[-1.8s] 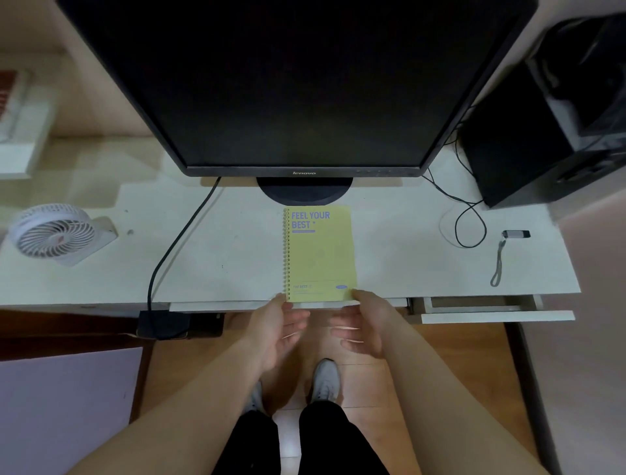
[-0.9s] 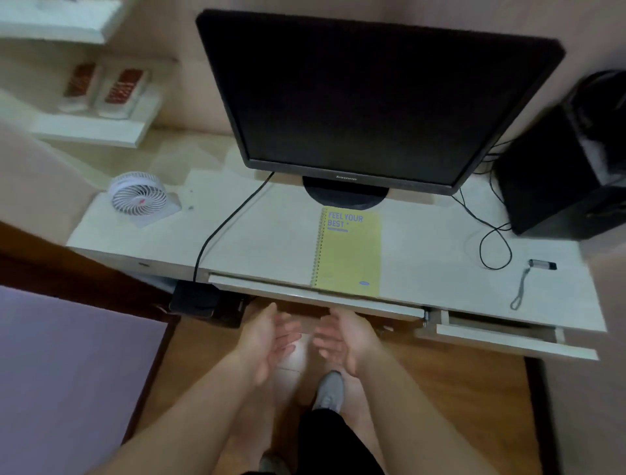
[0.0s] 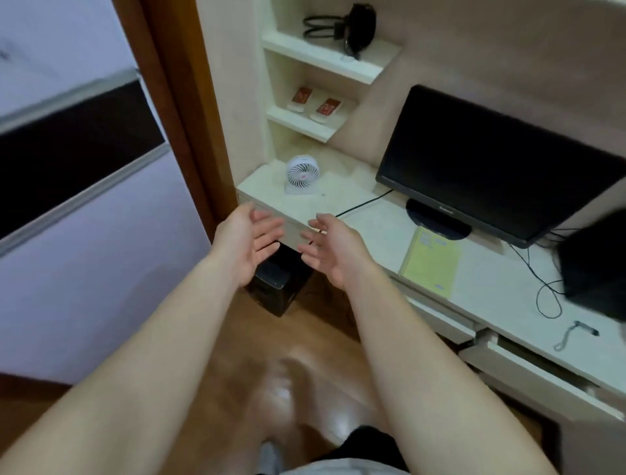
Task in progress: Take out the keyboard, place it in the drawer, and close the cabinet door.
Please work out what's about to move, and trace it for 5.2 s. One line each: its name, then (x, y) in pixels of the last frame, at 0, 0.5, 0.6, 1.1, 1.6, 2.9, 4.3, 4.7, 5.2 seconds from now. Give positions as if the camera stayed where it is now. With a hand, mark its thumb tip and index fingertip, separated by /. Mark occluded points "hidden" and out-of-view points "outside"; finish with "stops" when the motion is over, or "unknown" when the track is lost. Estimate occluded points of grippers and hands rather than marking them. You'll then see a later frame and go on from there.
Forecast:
left hand: (253, 204)/(274, 213) outside outside unknown
right hand: (317, 217)/(306, 224) outside outside unknown

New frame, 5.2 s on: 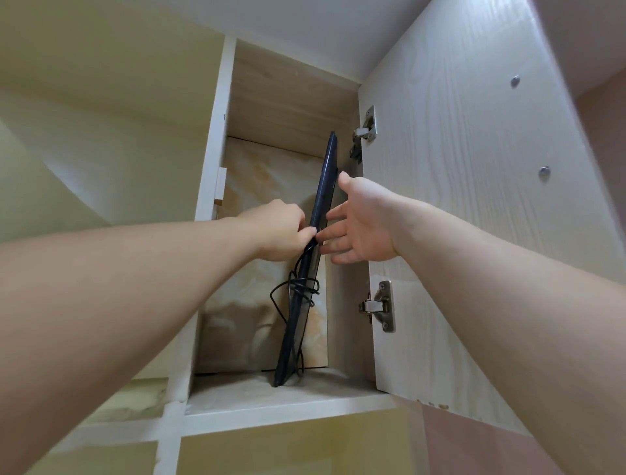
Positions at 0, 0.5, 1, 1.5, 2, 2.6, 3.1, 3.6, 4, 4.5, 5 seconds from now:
black wired keyboard: (310, 253) (309, 252) (307, 238) (318, 220) (348, 228) (418, 278) outside hidden hidden hidden hidden
left hand: (315, 224)/(296, 240) (319, 259)/(290, 265) (309, 248)/(283, 267) (296, 245)/(279, 298) (263, 307)/(314, 346) (315, 349)/(321, 390) (422, 423)/outside unknown
right hand: (340, 180)/(330, 219) (331, 202)/(332, 229) (304, 194)/(322, 228) (317, 198)/(339, 221) (345, 229)/(364, 271) (441, 294)/(418, 369) unknown

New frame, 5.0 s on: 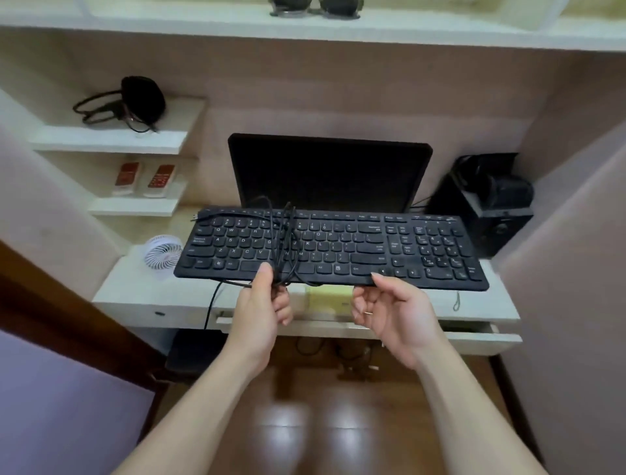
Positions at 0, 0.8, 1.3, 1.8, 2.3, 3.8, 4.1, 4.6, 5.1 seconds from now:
black wired keyboard: (331, 248) (338, 239) (322, 257) (315, 280) (307, 282) (315, 366) (303, 363) (299, 353) (304, 353)
white sliding keyboard drawer: (318, 329) (318, 329) (318, 329) (311, 329) (309, 335) (304, 394) stops
left hand: (267, 263)/(272, 294) (277, 250)/(300, 274) (292, 334)/(286, 316) (281, 348)/(277, 325) (281, 357)/(278, 329) (228, 373)/(246, 383) (250, 370)/(253, 396) (252, 370)/(261, 385) (260, 371)/(268, 386)
right hand: (368, 276)/(352, 297) (359, 259)/(351, 272) (343, 276)/(336, 286) (338, 300)/(330, 310) (331, 299)/(323, 310) (339, 389)/(331, 404) (326, 386)/(319, 400) (318, 374)/(312, 385) (324, 375)/(315, 386)

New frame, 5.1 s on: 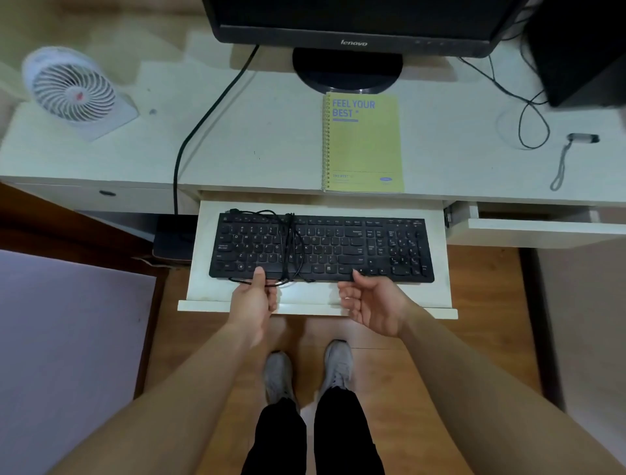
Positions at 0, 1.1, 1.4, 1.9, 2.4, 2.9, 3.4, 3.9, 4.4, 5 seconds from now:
white sliding keyboard drawer: (319, 292) (319, 292) (319, 292) (320, 248) (320, 211) (314, 213) (314, 213) (314, 213) hidden hidden
left hand: (261, 270)/(272, 289) (252, 286)/(280, 307) (252, 271)/(281, 297) (231, 254)/(263, 265) (233, 205)/(265, 222) (228, 159)/(272, 175) unknown
right hand: (349, 275)/(336, 288) (363, 273)/(341, 290) (368, 256)/(335, 288) (384, 246)/(358, 255) (389, 217)/(360, 229) (397, 167)/(354, 178) unknown

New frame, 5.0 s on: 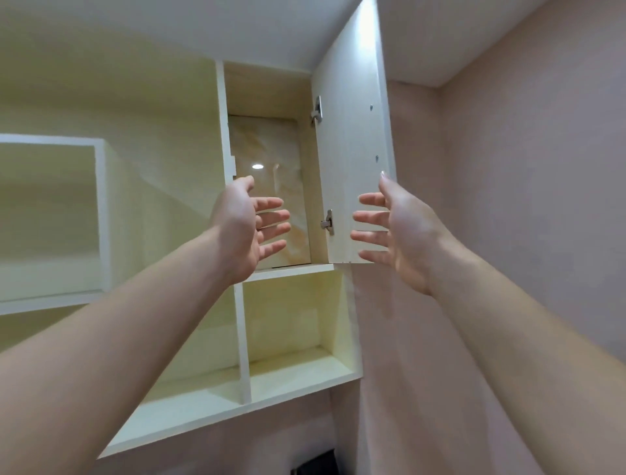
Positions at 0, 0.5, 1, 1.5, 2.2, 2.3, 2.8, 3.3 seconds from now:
white cabinet door with handle: (352, 147) (352, 147) (352, 147) (346, 147) (305, 160) (300, 162) (287, 167) (287, 172)
left hand: (250, 184)/(285, 205) (288, 147)/(310, 175) (336, 141)/(339, 170) (320, 134)/(320, 168) (215, 142)/(236, 178) (203, 145)/(225, 180) (172, 161)/(199, 192) (174, 172)/(197, 200)
right hand: (382, 176)/(356, 202) (441, 138)/(414, 166) (454, 161)/(428, 180) (430, 171)/(388, 187) (299, 228)/(304, 186) (288, 230)/(294, 187) (246, 235)/(259, 198) (243, 244)/(253, 207)

